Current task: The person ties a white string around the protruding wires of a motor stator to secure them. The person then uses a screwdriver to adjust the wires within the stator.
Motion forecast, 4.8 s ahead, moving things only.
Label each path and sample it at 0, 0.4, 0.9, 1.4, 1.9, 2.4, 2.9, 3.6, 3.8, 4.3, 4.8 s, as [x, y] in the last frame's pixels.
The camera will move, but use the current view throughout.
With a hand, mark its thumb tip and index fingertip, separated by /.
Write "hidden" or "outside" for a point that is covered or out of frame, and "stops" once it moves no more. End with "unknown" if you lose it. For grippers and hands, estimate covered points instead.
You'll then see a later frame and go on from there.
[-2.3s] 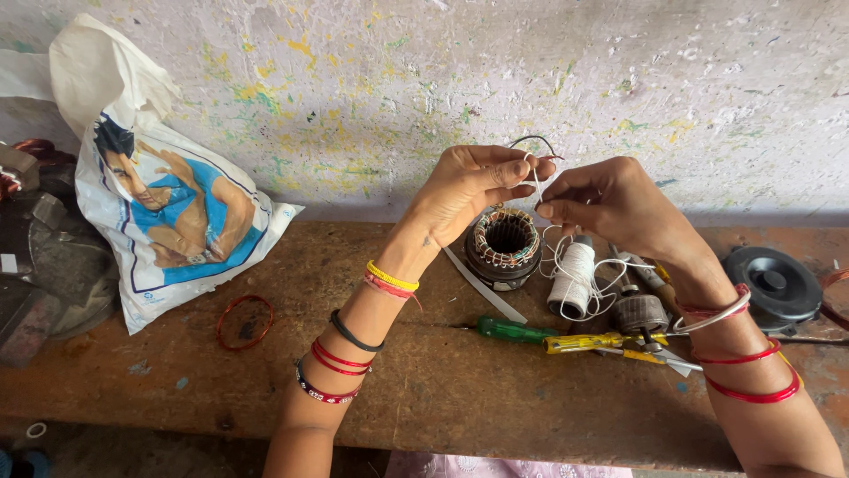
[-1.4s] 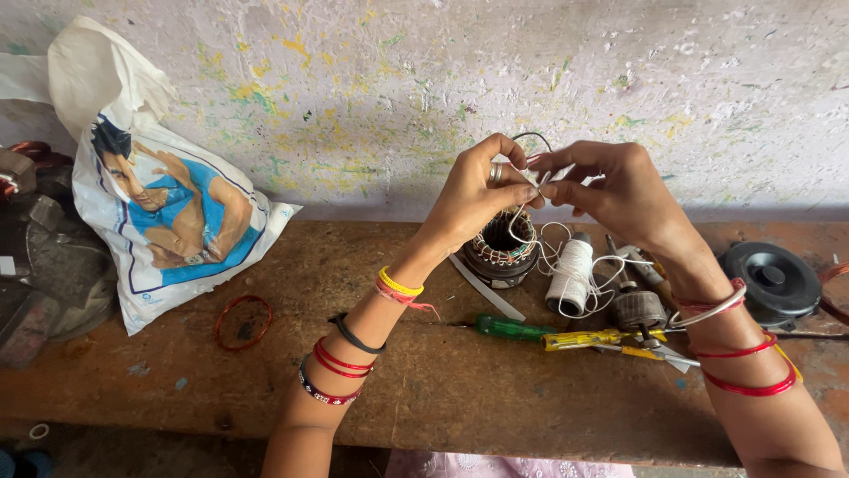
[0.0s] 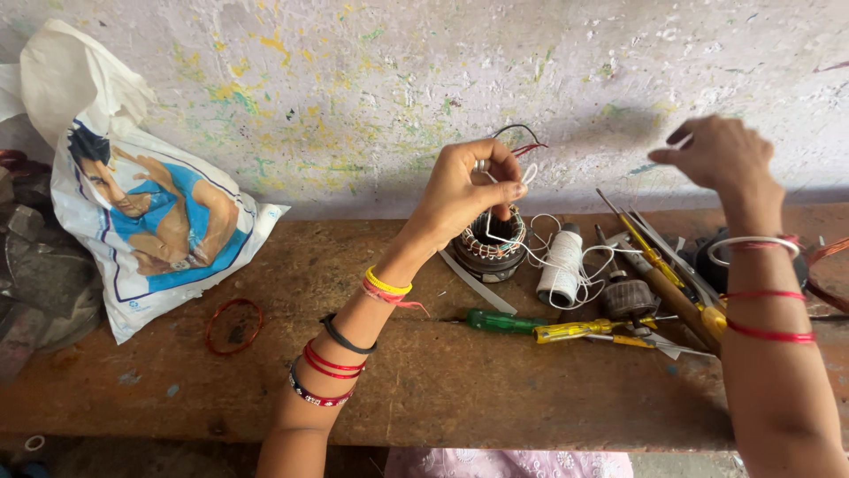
white string: [494, 228] [550, 267] [529, 247] [475, 279] stops
thin copper wire: hidden hidden hidden [655, 167] [549, 156] [550, 155] [447, 172] [527, 190] [526, 206] [540, 172] [545, 176]
left hand: [523, 190]/[518, 183] [519, 271]/[521, 262] [476, 284]/[486, 275] [493, 261]/[490, 254] [521, 165]/[529, 167] [386, 103]/[383, 104] [307, 168]/[297, 151] [295, 204]/[267, 174] [375, 161]/[368, 131] [497, 168]/[504, 175] [465, 162]/[471, 168]
right hand: [645, 159]/[663, 147] [642, 214]/[632, 208] [657, 224]/[646, 218] [662, 160]/[652, 152] [570, 169]/[568, 157] [597, 165]/[587, 148] [597, 177]/[584, 167] [579, 188]/[572, 179] [550, 205]/[544, 195] [575, 183]/[570, 175] [620, 188]/[614, 182]

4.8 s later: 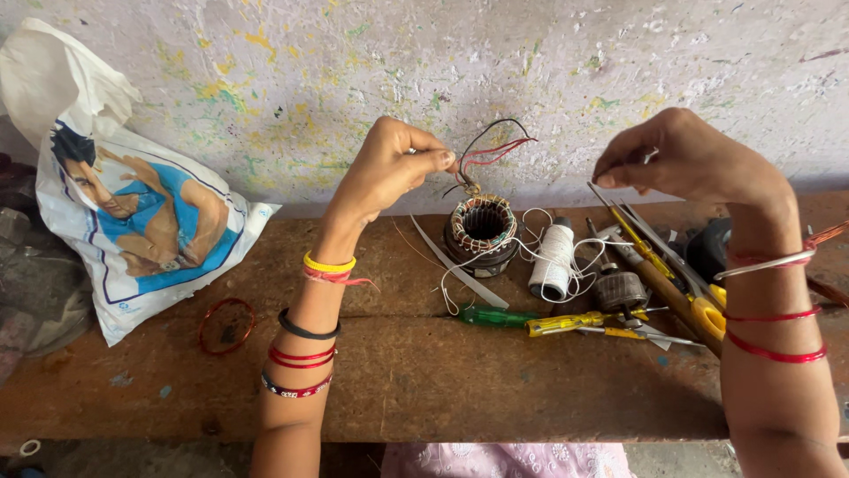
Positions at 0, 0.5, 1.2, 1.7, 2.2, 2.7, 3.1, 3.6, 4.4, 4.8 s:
thin copper wire: [531, 171] [384, 247] [412, 150] [437, 131] [471, 156] [479, 142] [483, 146] [486, 156] [495, 185] [501, 172]
yellow-handled scissors: [690, 285] [690, 285] [693, 288] [684, 286] [657, 265] stops
left hand: [450, 159]/[456, 165] [416, 150]/[422, 161] [415, 133]/[399, 150] [427, 119]/[439, 132] [464, 152]/[469, 163] [462, 142]/[469, 149] [472, 148]/[475, 144] [476, 153]/[474, 158] [488, 181]/[482, 185] [492, 186]/[486, 187]
right hand: [605, 181]/[599, 175] [675, 195]/[661, 189] [671, 258]/[686, 258] [655, 258]/[684, 264] [584, 194]/[582, 167] [489, 139]/[488, 123] [495, 144]/[498, 131] [495, 161]/[500, 158] [508, 191]/[506, 186] [514, 172]/[514, 169]

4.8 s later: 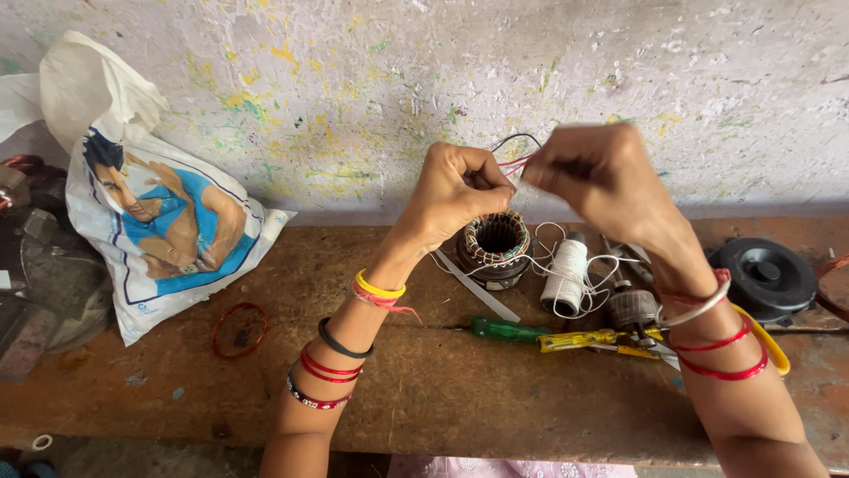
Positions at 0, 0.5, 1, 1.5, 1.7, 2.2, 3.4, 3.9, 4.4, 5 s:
thin copper wire: [517, 183] [513, 205] [547, 155] [547, 159] [548, 159] [546, 158] [627, 132] [644, 153] [632, 161] [628, 172]
left hand: [508, 197]/[502, 198] [507, 192]/[501, 194] [323, 140]/[325, 133] [317, 231]/[301, 238] [322, 232]/[301, 244] [347, 180]/[323, 162] [518, 179]/[523, 192] [412, 218]/[410, 224] [436, 283]/[446, 277] [442, 279]/[431, 265]
right hand: [531, 184]/[531, 181] [522, 221]/[518, 213] [565, 158]/[564, 149] [562, 160]/[564, 150] [562, 161]/[565, 152] [555, 163]/[557, 153] [660, 63]/[666, 86] [643, 83]/[653, 88] [626, 96]/[636, 102] [616, 104]/[626, 106]

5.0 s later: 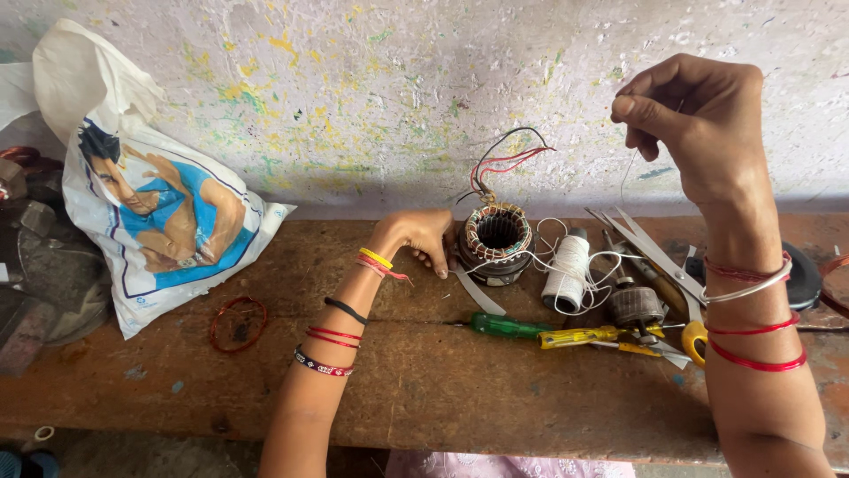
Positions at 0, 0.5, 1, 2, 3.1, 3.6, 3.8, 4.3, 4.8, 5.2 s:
white string: [471, 270] [473, 265] [485, 226] [507, 200] [511, 216] [527, 199] [520, 196] [494, 226] [493, 236] [493, 239]
thin copper wire: [627, 170] [617, 181] [505, 197] [547, 179] [529, 160] [523, 146] [524, 146] [528, 159] [526, 160] [533, 151]
left hand: [439, 276]/[427, 261] [420, 247]/[423, 239] [503, 189]/[502, 181] [494, 166]/[502, 167] [519, 185]/[517, 179] [504, 163]/[495, 158] [514, 165]/[516, 160] [494, 148]/[491, 157] [497, 151]/[499, 136] [504, 158]/[524, 155]
right hand: [616, 101]/[626, 102] [597, 122]/[600, 115] [512, 200]/[512, 197] [568, 175]/[567, 170] [546, 148]/[555, 140] [548, 145]/[561, 139] [540, 153]/[556, 149] [542, 167]/[554, 162] [542, 163]/[553, 162] [557, 140]/[570, 135]

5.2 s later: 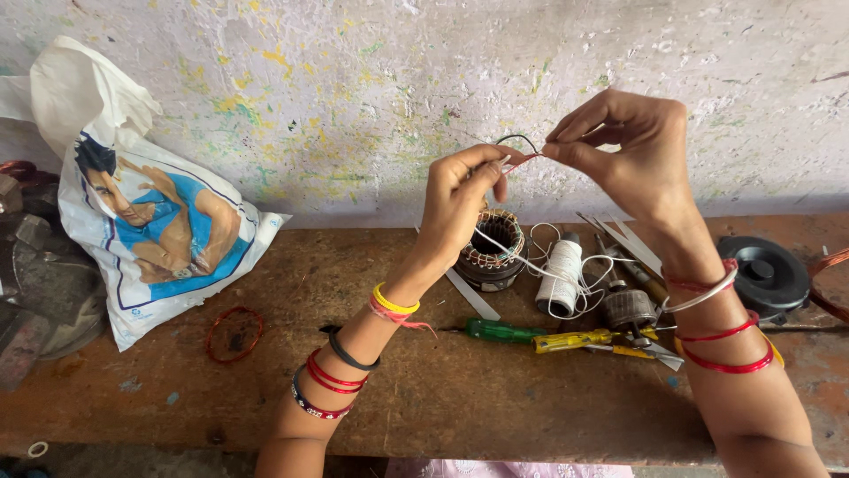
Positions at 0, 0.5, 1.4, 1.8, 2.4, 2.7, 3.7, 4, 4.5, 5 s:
white string: [491, 240] [489, 240] [489, 241] [483, 253] [506, 266] [486, 259] [507, 266] [507, 254] [501, 253] [499, 255]
thin copper wire: [528, 155] [525, 158] [487, 127] [487, 126] [545, 172] [521, 162] [546, 175] [549, 166] [546, 154] [516, 176]
left hand: [500, 163]/[520, 160] [497, 157]/[510, 165] [511, 183]/[513, 203] [509, 176]/[508, 199] [532, 209]/[521, 218] [503, 165]/[509, 186] [537, 212]/[522, 217] [530, 200]/[515, 202] [516, 185]/[510, 186] [514, 189]/[505, 198]
right hand: [552, 144]/[564, 139] [549, 153]/[559, 148] [565, 132]/[575, 109] [581, 106]/[569, 103] [561, 137]/[565, 139] [563, 144]/[567, 151] [568, 136]/[570, 131] [579, 122]/[581, 121] [590, 108]/[606, 89] [536, 196]/[522, 150]

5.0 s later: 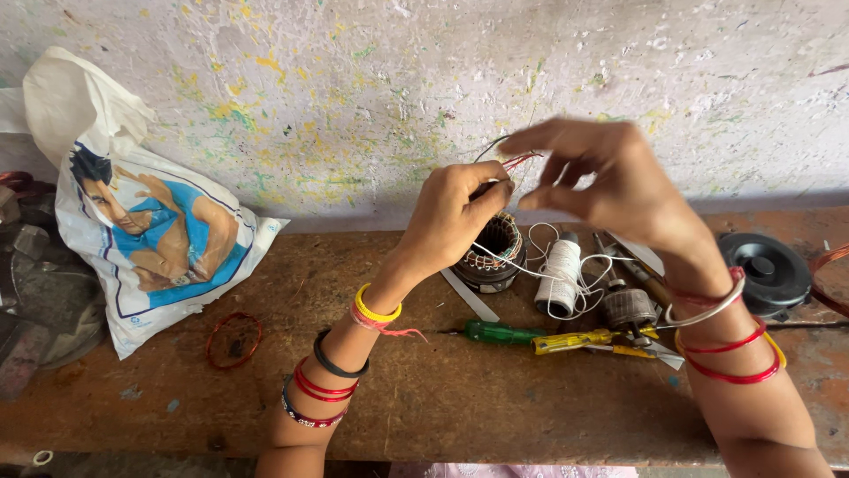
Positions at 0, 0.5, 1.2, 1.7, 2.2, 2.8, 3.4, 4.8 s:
white string: [494, 255] [488, 239] [484, 236] [486, 237] [491, 239] [478, 239] [483, 264] [476, 246]
thin copper wire: [509, 175] [508, 168] [503, 163] [509, 163] [511, 162] [536, 117] [532, 199] [505, 173]
left hand: [507, 188]/[499, 197] [502, 167]/[502, 181] [495, 163]/[502, 174] [505, 169]/[508, 175] [496, 173]/[500, 180] [478, 155]/[487, 158] [519, 226]/[523, 231] [495, 177]/[501, 185]
right hand: [529, 195]/[514, 148] [521, 177]/[513, 159] [520, 169]/[513, 155] [524, 162]/[521, 158] [525, 164]/[526, 156] [526, 159]/[527, 149] [543, 186]/[541, 178] [511, 170]/[507, 162]

